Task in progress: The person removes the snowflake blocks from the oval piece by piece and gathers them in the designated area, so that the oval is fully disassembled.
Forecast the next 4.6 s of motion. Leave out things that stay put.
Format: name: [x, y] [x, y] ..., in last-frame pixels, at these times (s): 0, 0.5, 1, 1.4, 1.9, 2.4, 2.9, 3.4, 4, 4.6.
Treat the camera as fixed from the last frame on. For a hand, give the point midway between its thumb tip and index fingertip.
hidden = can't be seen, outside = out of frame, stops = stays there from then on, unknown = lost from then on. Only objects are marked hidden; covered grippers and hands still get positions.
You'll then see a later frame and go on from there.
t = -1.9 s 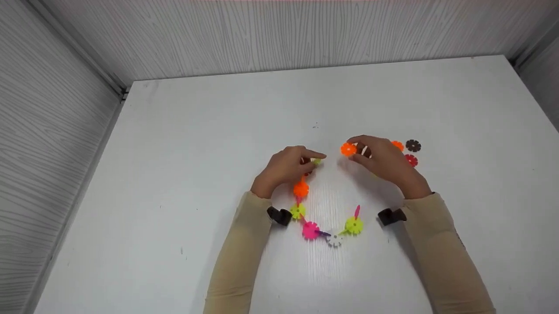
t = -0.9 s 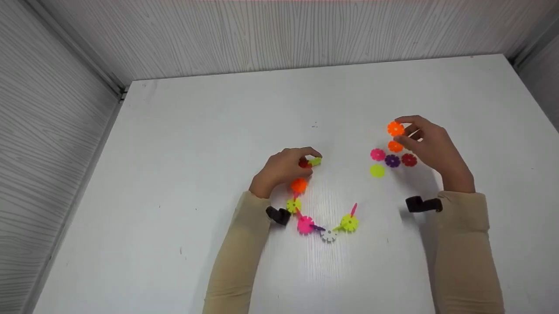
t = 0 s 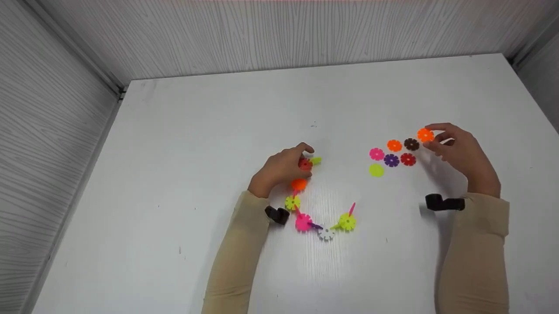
orange snowflake block: [425, 135] [429, 152] [426, 154] stops
yellow snowflake block: [315, 160] [316, 160] [317, 161] [317, 161] [316, 159] [319, 159] [325, 160] [331, 163] [333, 165] [336, 165]
red snowflake block: [305, 164] [305, 163] [306, 165] [306, 165] [305, 163] [308, 163] [313, 164] [318, 165] stops
left hand: [308, 159] [306, 158] [305, 160] [306, 161] [306, 159] [309, 159] [314, 160] [318, 163] stops
right hand: [420, 132] [424, 149] [422, 152] [421, 152] [406, 136] [384, 136] [348, 146] [331, 158] [325, 165] [327, 164]

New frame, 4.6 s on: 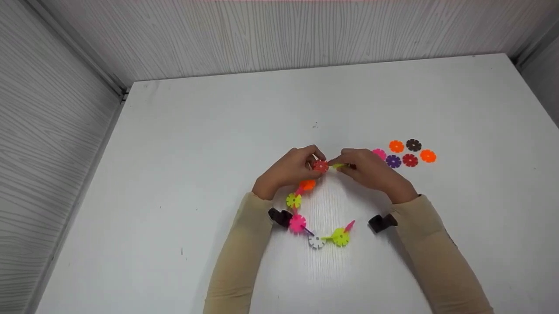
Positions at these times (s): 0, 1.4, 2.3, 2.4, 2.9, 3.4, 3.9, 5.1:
yellow snowflake block: [338, 166] [376, 159] [397, 172] [396, 174] [394, 177] [394, 177] [394, 177] hidden
right hand: [329, 165] [374, 154] [392, 166] [392, 167] [390, 169] [382, 156] [374, 151] [339, 162]

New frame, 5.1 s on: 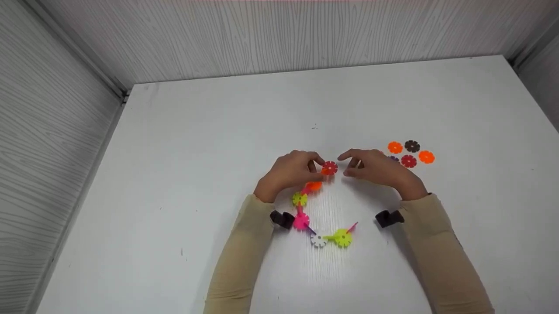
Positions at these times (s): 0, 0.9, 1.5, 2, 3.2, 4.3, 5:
red snowflake block: [329, 167] [332, 166] [332, 165] [333, 163] [333, 160] [364, 147] [363, 156]
orange snowflake block: [314, 186] [316, 183] [317, 181] [315, 180] [315, 178] [310, 175] [309, 173]
multicolored snowflake block chain: [301, 222] [302, 218] [301, 215] [298, 211] [295, 207] stops
right hand: [338, 164] [331, 163] [330, 162] [331, 160] [332, 155] [363, 142] [363, 150]

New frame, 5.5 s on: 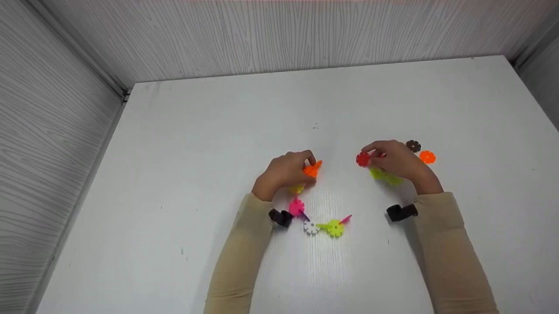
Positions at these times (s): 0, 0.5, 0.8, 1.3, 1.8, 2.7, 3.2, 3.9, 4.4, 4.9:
orange snowflake block: [317, 165] [318, 163] [323, 160] [329, 160] [332, 160] [336, 160] [338, 163] [340, 157] stops
orange snowflake block: [310, 172] [310, 170] [313, 166] [318, 165] [321, 165] [325, 163] stops
multicolored snowflake block chain: [296, 208] [296, 206] [291, 197] [294, 196] [294, 193] [292, 188] [291, 189] [292, 188] [293, 187] [287, 187]
left hand: [311, 169] [312, 168] [315, 163] [319, 162] [321, 162] [324, 161] stops
right hand: [362, 154] [364, 150] [358, 145] [336, 152] [331, 158] stops

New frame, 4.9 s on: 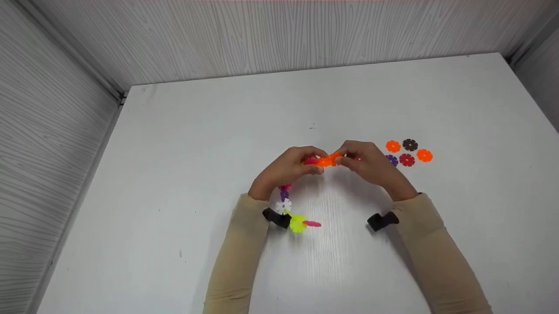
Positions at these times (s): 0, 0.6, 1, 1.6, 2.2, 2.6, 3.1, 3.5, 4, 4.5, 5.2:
orange snowflake block: [335, 157] [336, 159] [336, 152] [338, 157] [348, 150] [355, 148] [380, 147] [396, 153] [412, 166] [408, 173] [404, 173]
right hand: [329, 157] [332, 158] [327, 154] [331, 156] [342, 144] [351, 142] [377, 138] [393, 145] [409, 158] [405, 165] [402, 163]

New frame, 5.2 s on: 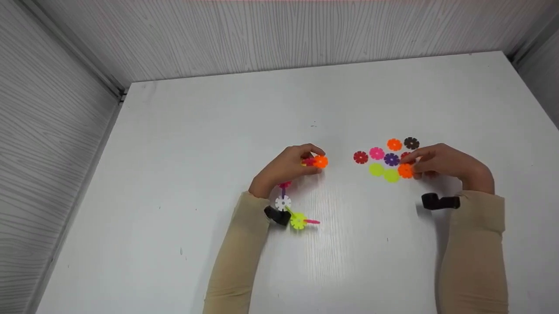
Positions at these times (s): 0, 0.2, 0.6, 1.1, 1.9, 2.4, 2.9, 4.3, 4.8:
orange snowflake block: [321, 161] [320, 161] [321, 162] [323, 163] [326, 167] [327, 167] [328, 165] [357, 146] [372, 142]
right hand: [403, 161] [403, 160] [400, 140] [374, 134] [327, 161] [322, 165] [322, 163] [352, 144] [367, 140]

